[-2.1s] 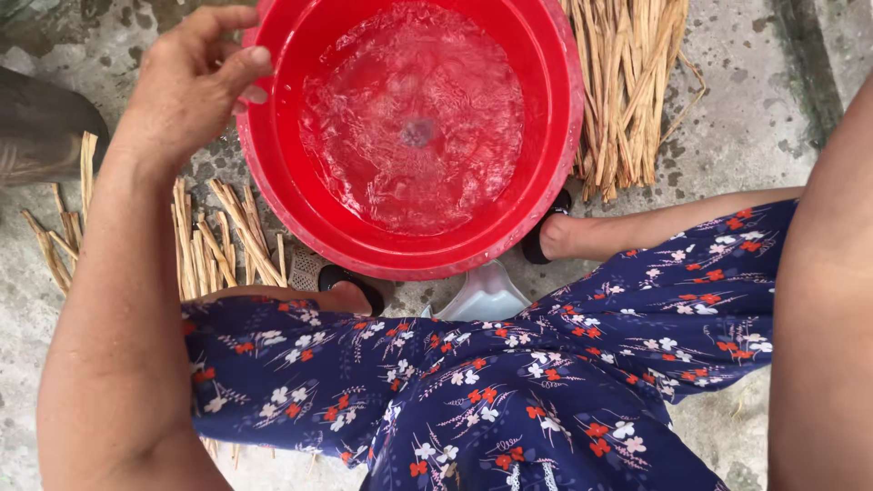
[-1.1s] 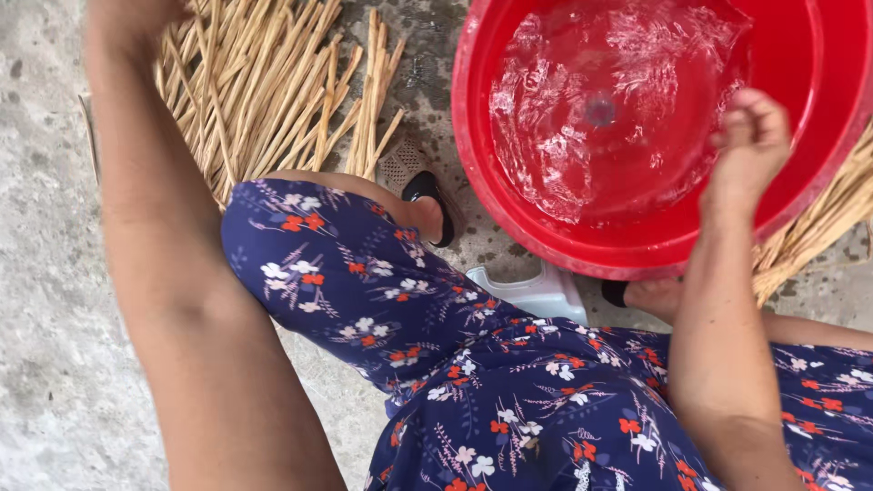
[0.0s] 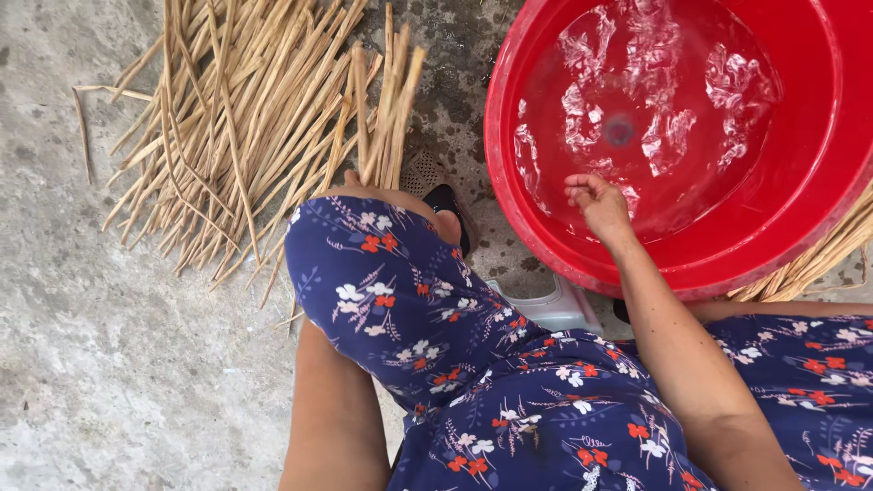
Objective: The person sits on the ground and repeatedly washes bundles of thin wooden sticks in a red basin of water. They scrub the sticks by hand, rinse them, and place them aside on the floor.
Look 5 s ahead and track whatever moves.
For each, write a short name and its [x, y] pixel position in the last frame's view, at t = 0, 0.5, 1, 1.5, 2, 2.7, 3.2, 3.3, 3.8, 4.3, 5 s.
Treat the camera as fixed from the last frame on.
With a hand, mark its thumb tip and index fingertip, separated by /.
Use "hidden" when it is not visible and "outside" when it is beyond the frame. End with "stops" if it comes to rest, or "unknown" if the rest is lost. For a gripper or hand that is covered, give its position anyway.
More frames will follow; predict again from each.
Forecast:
bundle of thin tan sticks: [386, 130] outside [523, 25] [574, 84] [557, 84] [617, 77] [602, 76] [578, 101] [574, 70] [561, 93] [607, 59]
left hand: [383, 201]/[355, 193] [310, 44]/[305, 18] [541, 70]/[538, 47] [534, 146]/[507, 117] [599, 150]/[564, 139] [586, 158]/[577, 155] [597, 158]/[588, 154] [576, 171]/[570, 174] [579, 131]/[560, 136] [569, 150]/[540, 161] [577, 141]/[571, 121]
right hand: [575, 192]/[567, 183] [580, 162]/[573, 152] [744, 151]/[747, 140] [638, 142]/[670, 123] [583, 142]/[580, 139] [575, 184]/[584, 165] [589, 179]/[579, 176] [571, 192]/[561, 196] [611, 162]/[603, 158] [577, 171]/[572, 174] [593, 177]/[589, 170]

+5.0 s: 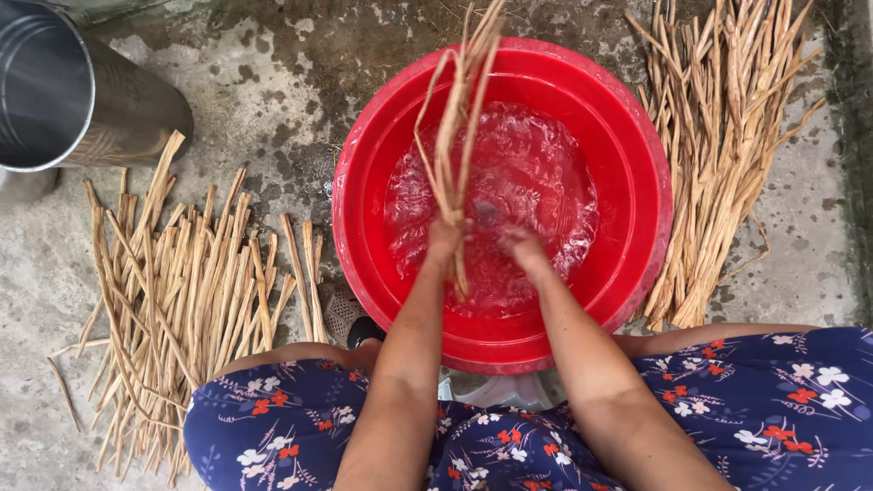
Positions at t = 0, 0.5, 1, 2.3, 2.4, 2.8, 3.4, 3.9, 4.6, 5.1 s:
bundle of thin tan sticks: [454, 157] [457, 190] [542, 231] [514, 177] [506, 162] [464, 170] [571, 156] [503, 170] [489, 146] [510, 159]
left hand: [468, 223]/[458, 207] [497, 257]/[490, 249] [525, 296]/[504, 273] [481, 239]/[477, 222] [490, 232]/[478, 215] [476, 207]/[472, 207] [513, 270]/[496, 219] [488, 145]/[528, 146] [476, 145]/[510, 133] [524, 187]/[538, 213]
right hand: [501, 241]/[498, 235] [466, 230]/[478, 218] [552, 175]/[535, 178] [553, 111]/[527, 124] [504, 142]/[494, 152] [513, 166]/[489, 172] [591, 74]/[571, 99] [494, 148]/[507, 107] [491, 161]/[492, 111] [509, 134]/[503, 146]

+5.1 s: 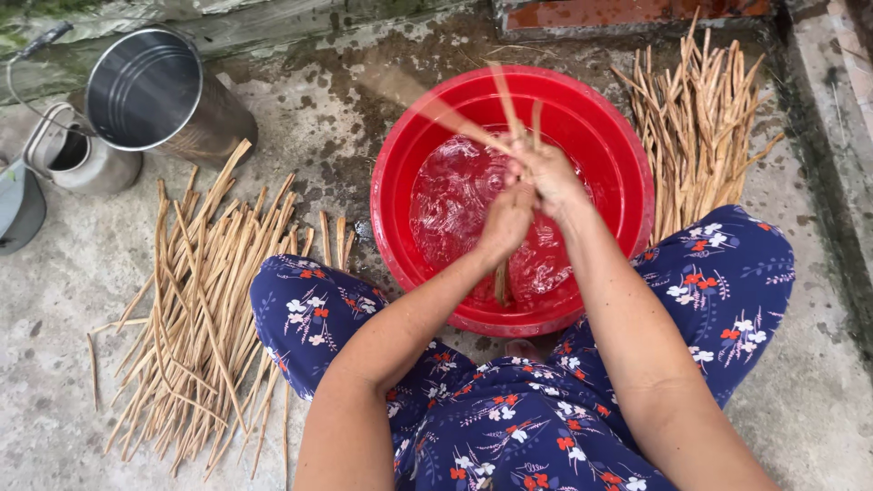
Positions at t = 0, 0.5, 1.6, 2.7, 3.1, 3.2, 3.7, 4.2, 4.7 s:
bundle of thin tan sticks: [518, 164] [498, 162] [498, 165] [574, 151] [554, 138] [542, 156] [548, 175] [553, 201] [522, 168]
left hand: [530, 186]/[542, 211] [509, 187]/[519, 192] [510, 191]/[516, 214] [528, 234]/[520, 182] [526, 209]/[521, 220] [536, 215]/[525, 221] [497, 232]/[499, 225] [531, 262]/[521, 260] [507, 212]/[505, 245]
right hand: [517, 142]/[512, 154] [610, 92]/[562, 100] [493, 158]/[485, 157] [568, 135]/[552, 143] [529, 156]/[521, 152] [535, 154]/[523, 156] [616, 128]/[574, 130] [577, 150]/[558, 154] [499, 180]/[494, 172]

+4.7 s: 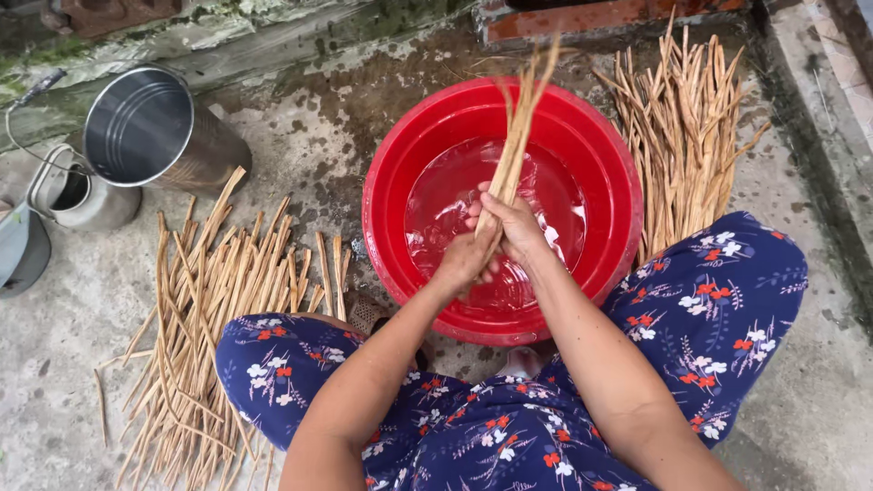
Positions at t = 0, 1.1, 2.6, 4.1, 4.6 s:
bundle of thin tan sticks: [507, 177] [524, 192] [547, 186] [551, 206] [505, 211]
left hand: [497, 222]/[497, 254] [519, 243]/[514, 267] [521, 259]/[519, 276] [498, 280]/[497, 290] [406, 246]/[403, 266]
right hand: [485, 190]/[480, 183] [525, 175]/[509, 184] [557, 159]/[536, 159] [584, 164]/[574, 161] [597, 178]/[589, 174]

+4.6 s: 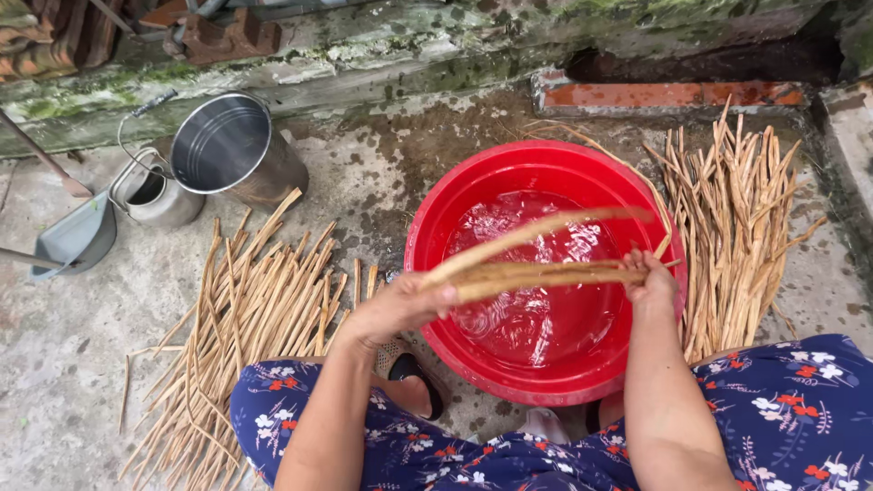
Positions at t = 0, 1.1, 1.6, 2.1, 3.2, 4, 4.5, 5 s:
bundle of thin tan sticks: [552, 270] [510, 250] [579, 300] [529, 285] [541, 286] [511, 283] [824, 281] [739, 297]
left hand: [454, 295]/[447, 313] [519, 292]/[520, 303] [557, 380]/[544, 385] [532, 362]/[525, 379] [500, 341]/[487, 341] [515, 271]/[510, 261] unknown
right hand: [649, 249]/[640, 243] [516, 274]/[503, 273] [583, 251]/[567, 258] [516, 285]/[512, 287] [539, 312]/[559, 313] [532, 329]/[542, 335] [805, 256]/[794, 263] [728, 323]/[767, 312]

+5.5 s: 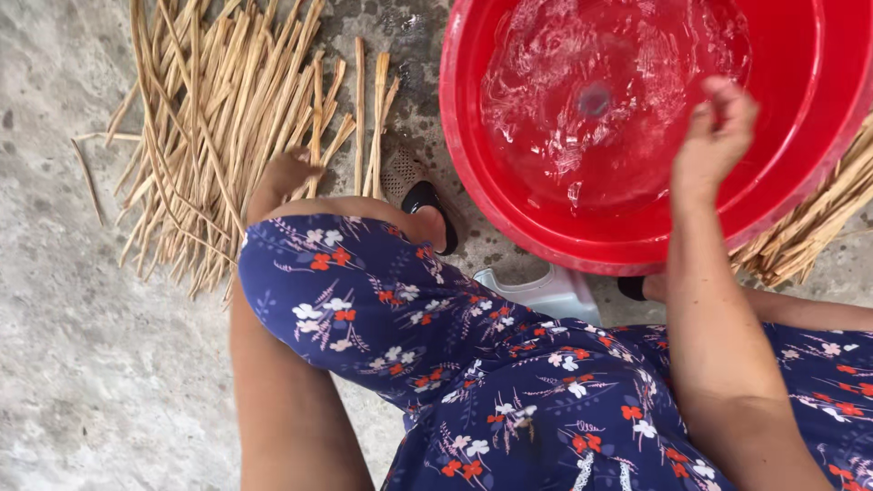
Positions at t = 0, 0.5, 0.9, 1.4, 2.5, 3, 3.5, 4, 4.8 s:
bundle of thin tan sticks: [322, 130] [322, 130] [322, 130] [313, 144] outside [682, 47] [626, 42] [675, 36] [675, 50]
left hand: [324, 167]/[309, 145] [390, 207]/[373, 201] [358, 202]/[343, 200] [340, 191]/[320, 178] outside [597, 107]/[600, 83] [584, 125]/[555, 108] [574, 123]/[557, 124] [580, 173]/[565, 175]
right hand: [703, 107]/[708, 85] [616, 151]/[608, 138] [616, 162]/[609, 152] [609, 168]/[600, 160] [635, 86]/[663, 37] [647, 128]/[670, 107] [553, 126]/[566, 125] [576, 149]/[586, 149] [566, 115]/[570, 104]

